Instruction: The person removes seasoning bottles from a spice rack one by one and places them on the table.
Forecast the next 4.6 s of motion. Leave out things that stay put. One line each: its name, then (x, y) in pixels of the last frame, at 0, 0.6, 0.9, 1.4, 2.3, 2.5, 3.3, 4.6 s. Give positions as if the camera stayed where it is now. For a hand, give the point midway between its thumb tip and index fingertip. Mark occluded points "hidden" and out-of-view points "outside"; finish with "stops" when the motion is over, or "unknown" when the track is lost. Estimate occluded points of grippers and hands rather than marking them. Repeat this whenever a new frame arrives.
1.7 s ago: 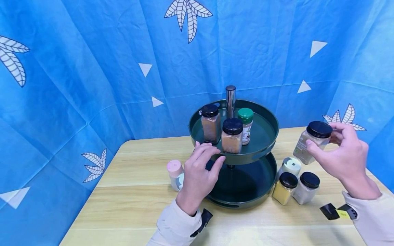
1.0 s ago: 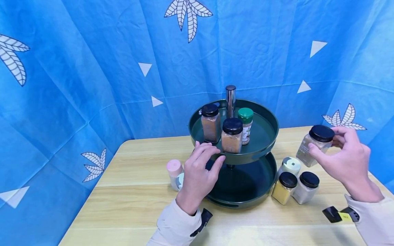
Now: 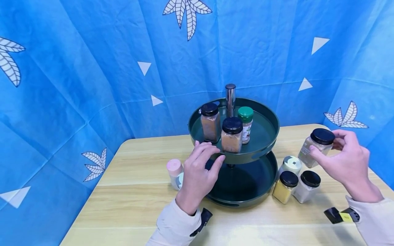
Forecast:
black-lidded jar of grey seasoning: (316, 148) (316, 149) (317, 150) (317, 151) (317, 153) (317, 154) (315, 158) (311, 163)
right hand: (323, 141) (323, 142) (324, 143) (324, 144) (322, 146) (320, 147) (317, 152) (307, 158)

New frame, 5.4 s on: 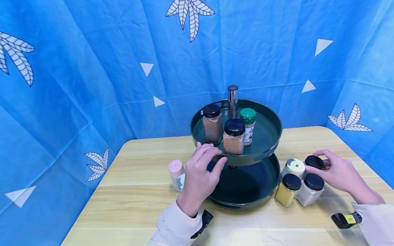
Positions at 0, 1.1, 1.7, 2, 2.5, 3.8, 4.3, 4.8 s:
black-lidded jar of grey seasoning: (312, 166) hidden hidden (320, 169) stops
black-lidded jar of light tan seasoning: (234, 137) (234, 137) (234, 137) (229, 137) (222, 135) (222, 136) (221, 135) (218, 132)
left hand: (222, 156) (222, 155) (220, 144) (222, 138) (221, 133) (221, 131) (220, 128) (216, 125)
right hand: (308, 162) (287, 137) (275, 143) (270, 148) (261, 153) stops

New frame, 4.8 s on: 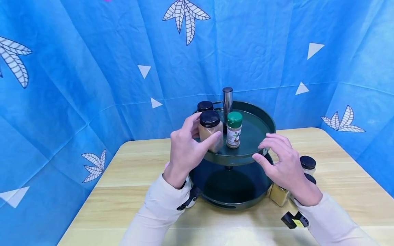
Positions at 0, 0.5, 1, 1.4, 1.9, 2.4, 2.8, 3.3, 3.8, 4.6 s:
black-lidded jar of light tan seasoning: (211, 131) (210, 129) (208, 127) (205, 125) (195, 126) (177, 129) (174, 132) (170, 138) (167, 142) (163, 150)

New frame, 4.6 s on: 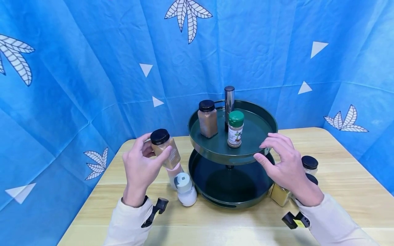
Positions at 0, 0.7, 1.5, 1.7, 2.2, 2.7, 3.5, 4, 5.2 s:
black-lidded jar of light tan seasoning: (165, 148) (164, 156) (162, 166) (160, 168) (161, 173) (163, 180) (166, 187) stops
left hand: (159, 142) (158, 150) (154, 160) (154, 162) (154, 169) (158, 176) (161, 184) (163, 186) (162, 162)

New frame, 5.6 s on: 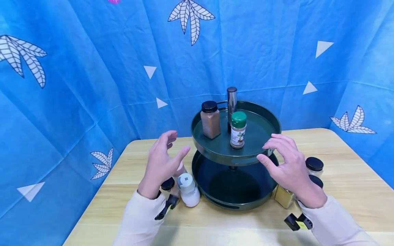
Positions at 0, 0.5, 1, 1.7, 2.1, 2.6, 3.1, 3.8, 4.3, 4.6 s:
left hand: (180, 140) (198, 116) (204, 113) stops

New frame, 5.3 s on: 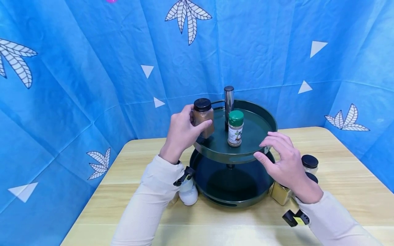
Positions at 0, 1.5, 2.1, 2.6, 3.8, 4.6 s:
black-lidded jar of dark brown seasoning: (204, 118) (198, 116) (195, 116) (191, 117) (182, 122) (176, 126)
left hand: (201, 114) (195, 112) (192, 112) (187, 113) (178, 118) (172, 122)

